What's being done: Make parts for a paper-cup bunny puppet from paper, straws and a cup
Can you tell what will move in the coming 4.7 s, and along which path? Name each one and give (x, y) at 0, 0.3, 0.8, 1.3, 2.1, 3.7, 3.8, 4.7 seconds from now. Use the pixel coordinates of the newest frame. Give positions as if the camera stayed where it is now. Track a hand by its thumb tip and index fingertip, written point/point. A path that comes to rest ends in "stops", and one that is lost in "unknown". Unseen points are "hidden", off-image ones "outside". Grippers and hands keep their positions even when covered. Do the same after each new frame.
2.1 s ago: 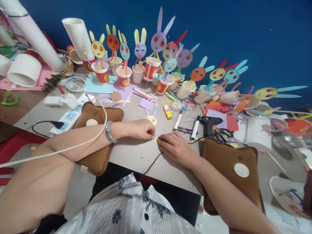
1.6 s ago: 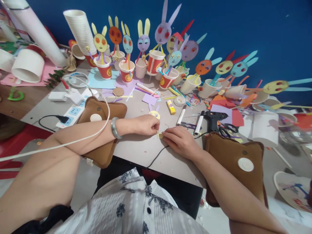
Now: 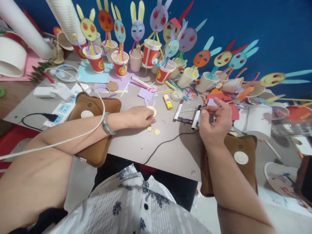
white marker pen: (178, 111) (178, 111) (178, 111) (180, 110) (182, 132) (218, 138) (206, 137) (170, 137)
left hand: (154, 120)/(145, 123) (155, 114)/(152, 119) (159, 114)/(145, 117) (154, 114)/(155, 112) (167, 141)/(159, 140) (169, 130)/(160, 134) (163, 117)/(161, 123) (147, 127)/(145, 132)
right hand: (203, 111)/(204, 102) (203, 110)/(210, 100) (182, 117)/(177, 114) (180, 115)/(176, 116) (175, 133)/(172, 131) (211, 134)/(210, 130) (191, 132)/(184, 126) (167, 139)/(158, 139)

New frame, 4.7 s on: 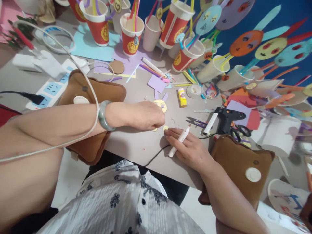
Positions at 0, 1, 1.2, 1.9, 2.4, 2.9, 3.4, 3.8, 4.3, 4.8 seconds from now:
white marker pen: (179, 141) (183, 132) (183, 131) (193, 130) (185, 129) (181, 139) (187, 133) (179, 141) stops
small yellow paper circle: (166, 128) (163, 129) (163, 131) (168, 131) (164, 132) (168, 125) (173, 124) (167, 129) stops
left hand: (153, 125)/(150, 130) (157, 125)/(161, 127) (157, 125)/(161, 127) (164, 129)/(162, 132) (153, 122)/(155, 124) (155, 125)/(155, 127) (154, 125)/(150, 130) (154, 124)/(153, 127) (160, 124)/(157, 125) (155, 126)/(154, 128)
right hand: (174, 142)/(164, 140) (166, 131)/(168, 132) (167, 131)/(169, 133) (170, 135)/(184, 132) (169, 132)/(175, 130) (168, 136)/(166, 136) (174, 134)/(170, 130) (171, 139)/(168, 143) (172, 139)/(168, 140) (172, 138)/(167, 138)

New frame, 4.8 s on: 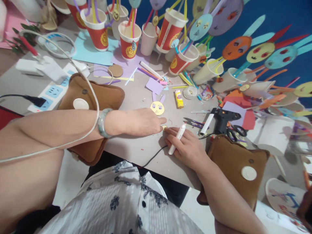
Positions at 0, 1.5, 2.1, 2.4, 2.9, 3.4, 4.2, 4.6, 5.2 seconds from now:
white marker pen: (177, 140) (195, 138) (192, 140) (189, 139) (187, 138) (189, 140) (187, 140) (186, 140) (183, 141)
left hand: (153, 126)/(152, 129) (151, 127)/(157, 132) (149, 128)/(159, 130) (150, 127)/(160, 129) (148, 128)/(158, 129) (150, 128)/(156, 130) (151, 125)/(149, 129) (152, 126)/(152, 129) (152, 127)/(152, 130)
right hand: (170, 138)/(165, 139) (184, 134)/(181, 128) (177, 132)/(179, 129) (174, 132)/(177, 128) (173, 131)/(175, 128) (173, 132)/(175, 133) (171, 132)/(174, 133) (170, 132)/(173, 132) (171, 133)/(170, 132)

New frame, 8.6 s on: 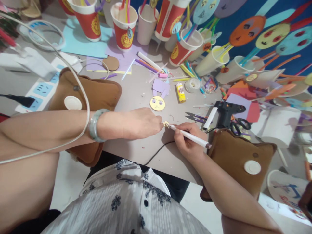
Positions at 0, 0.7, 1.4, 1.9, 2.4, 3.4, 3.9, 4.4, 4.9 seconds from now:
white marker pen: (189, 136) (188, 136) (195, 135) (191, 135) (191, 135) (192, 135) (192, 135) (192, 135) (204, 139)
left hand: (152, 124)/(154, 127) (152, 124)/(155, 128) (152, 127)/(158, 130) (149, 126)/(159, 129) (150, 128)/(158, 130) (147, 133)/(155, 131) (146, 133)/(155, 131) (147, 133)/(156, 131) (149, 131)/(166, 131)
right hand: (176, 128)/(175, 129) (175, 129)/(175, 130) (180, 128)/(180, 129) (177, 128)/(177, 129) (176, 128)/(177, 130) (178, 128)/(179, 130) (178, 127)/(178, 130) (178, 128)/(178, 130) (187, 130)/(191, 128)

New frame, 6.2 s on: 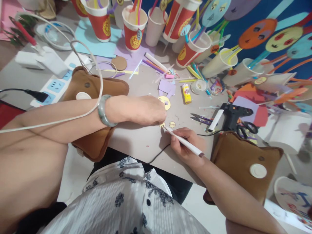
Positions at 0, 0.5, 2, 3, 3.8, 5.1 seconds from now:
left hand: (156, 120)/(151, 124) (158, 120)/(154, 125) (157, 121)/(151, 125) (159, 116)/(156, 122) (149, 131)/(148, 134) (147, 134)/(153, 136)
right hand: (170, 135)/(172, 133) (170, 139)/(170, 137) (168, 141)/(169, 141) (171, 137)/(172, 135) (173, 134)/(175, 132) (173, 133)/(174, 132)

